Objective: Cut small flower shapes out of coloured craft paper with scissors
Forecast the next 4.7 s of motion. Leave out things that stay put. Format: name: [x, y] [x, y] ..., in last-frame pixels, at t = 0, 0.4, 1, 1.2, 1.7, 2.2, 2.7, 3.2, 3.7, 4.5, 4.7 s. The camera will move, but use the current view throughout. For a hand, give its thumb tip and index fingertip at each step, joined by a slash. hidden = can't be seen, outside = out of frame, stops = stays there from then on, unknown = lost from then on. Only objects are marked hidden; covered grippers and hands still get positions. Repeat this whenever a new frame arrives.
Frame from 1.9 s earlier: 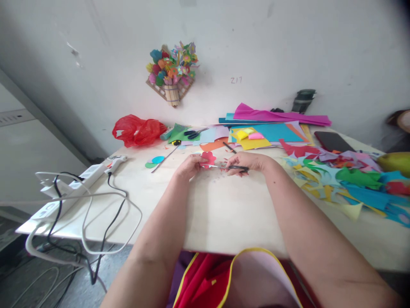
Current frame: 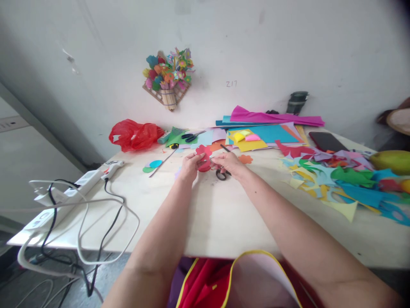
red paper flower: [204, 153] [205, 153] [203, 151] [203, 152] [205, 154] [210, 157] [210, 156] [208, 154] [213, 159] [205, 153] [204, 153]
left hand: [206, 154]/[202, 155] [208, 155]/[204, 155] [205, 152]/[202, 153] [205, 153]/[201, 154] [208, 156]/[204, 156] [212, 159]/[209, 160] [211, 157]/[210, 156] [210, 158]/[208, 158] [214, 162]/[212, 162] [210, 154]/[207, 155] [208, 154]/[205, 155]
right hand: [211, 159]/[211, 162] [209, 158]/[212, 158] [215, 157]/[214, 157] [219, 157]/[218, 160] [219, 155]/[217, 158] [211, 159]/[217, 160] [209, 158]/[217, 158] [211, 155]/[214, 155] [213, 157]/[216, 157] [215, 159]/[217, 156] [220, 169]/[222, 166]

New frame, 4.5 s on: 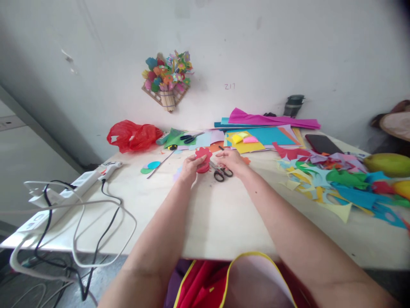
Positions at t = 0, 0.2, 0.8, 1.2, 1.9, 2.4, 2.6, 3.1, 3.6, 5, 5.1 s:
black-handled scissors: [218, 170] [218, 170] [220, 164] [221, 155] [214, 163] stops
red paper flower: [204, 155] [202, 154] [200, 155] [199, 155] stops
left hand: [208, 156]/[205, 157] [206, 155]/[203, 157] [204, 154]/[201, 155] [203, 155]/[200, 155] [197, 153]/[197, 152] stops
right hand: [213, 160]/[215, 158] [219, 170]/[220, 168] [224, 168]/[223, 163] [214, 158]/[216, 159] [207, 164]/[215, 169] [203, 165]/[211, 169] [202, 163]/[212, 169] [202, 163]/[211, 169] [202, 162]/[211, 169] [202, 166]/[211, 168] [202, 166]/[210, 169]

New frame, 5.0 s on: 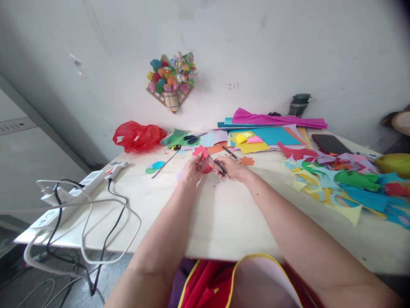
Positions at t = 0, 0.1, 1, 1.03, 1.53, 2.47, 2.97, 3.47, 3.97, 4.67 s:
black-handled scissors: [216, 163] [216, 163] [215, 163] [215, 163] [224, 163] [222, 154] [224, 152] [227, 165] [231, 170] [222, 171]
red paper flower: [200, 153] [200, 153] [200, 154] [200, 154] [198, 155] [214, 162] [213, 157] [201, 155] [202, 156] [208, 160]
left hand: [203, 153]/[201, 152] [204, 152]/[201, 152] [203, 154]/[202, 152] [203, 154]/[202, 152] [201, 154]/[197, 154] [217, 166]/[214, 165] [214, 159]/[208, 160] [201, 156]/[196, 157] [203, 158]/[199, 158] [208, 161]/[207, 160]
right hand: [206, 166]/[214, 168] [206, 166]/[214, 169] [207, 165]/[215, 170] [207, 164]/[215, 170] [220, 168]/[225, 172] [216, 164]/[217, 155] [211, 156]/[216, 153] [225, 174]/[231, 173] [229, 181]/[233, 178] [220, 183]/[225, 178]

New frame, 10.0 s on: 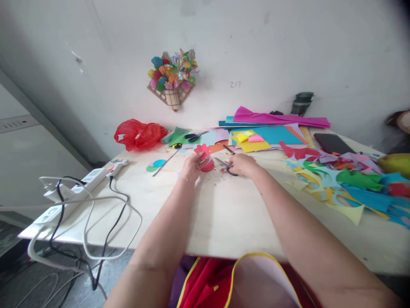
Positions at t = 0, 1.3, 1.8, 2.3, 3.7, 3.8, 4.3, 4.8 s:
left hand: [202, 153]/[198, 152] [210, 154]/[206, 154] [205, 154]/[202, 153] [205, 154]/[201, 153] [205, 157]/[203, 155] stops
right hand: [229, 171]/[229, 167] [212, 161]/[214, 163] [231, 155]/[232, 157] [230, 171]/[228, 165] [227, 179]/[229, 175] [225, 179]/[228, 175] [222, 178]/[226, 175] [221, 179]/[225, 174]

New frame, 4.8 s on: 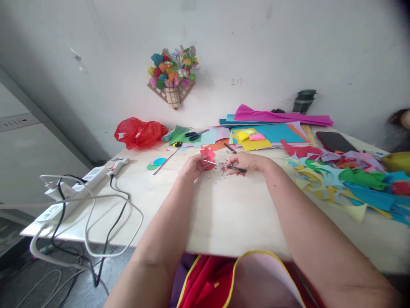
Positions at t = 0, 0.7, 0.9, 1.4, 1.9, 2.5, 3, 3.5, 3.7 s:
left hand: [207, 157]/[205, 154] [206, 157]/[204, 154] [206, 157]/[205, 154] [206, 157]/[205, 155] [206, 156]/[204, 154] [206, 156]/[203, 154] [205, 155]/[203, 153] [202, 151]/[199, 150] [203, 150]/[198, 150]

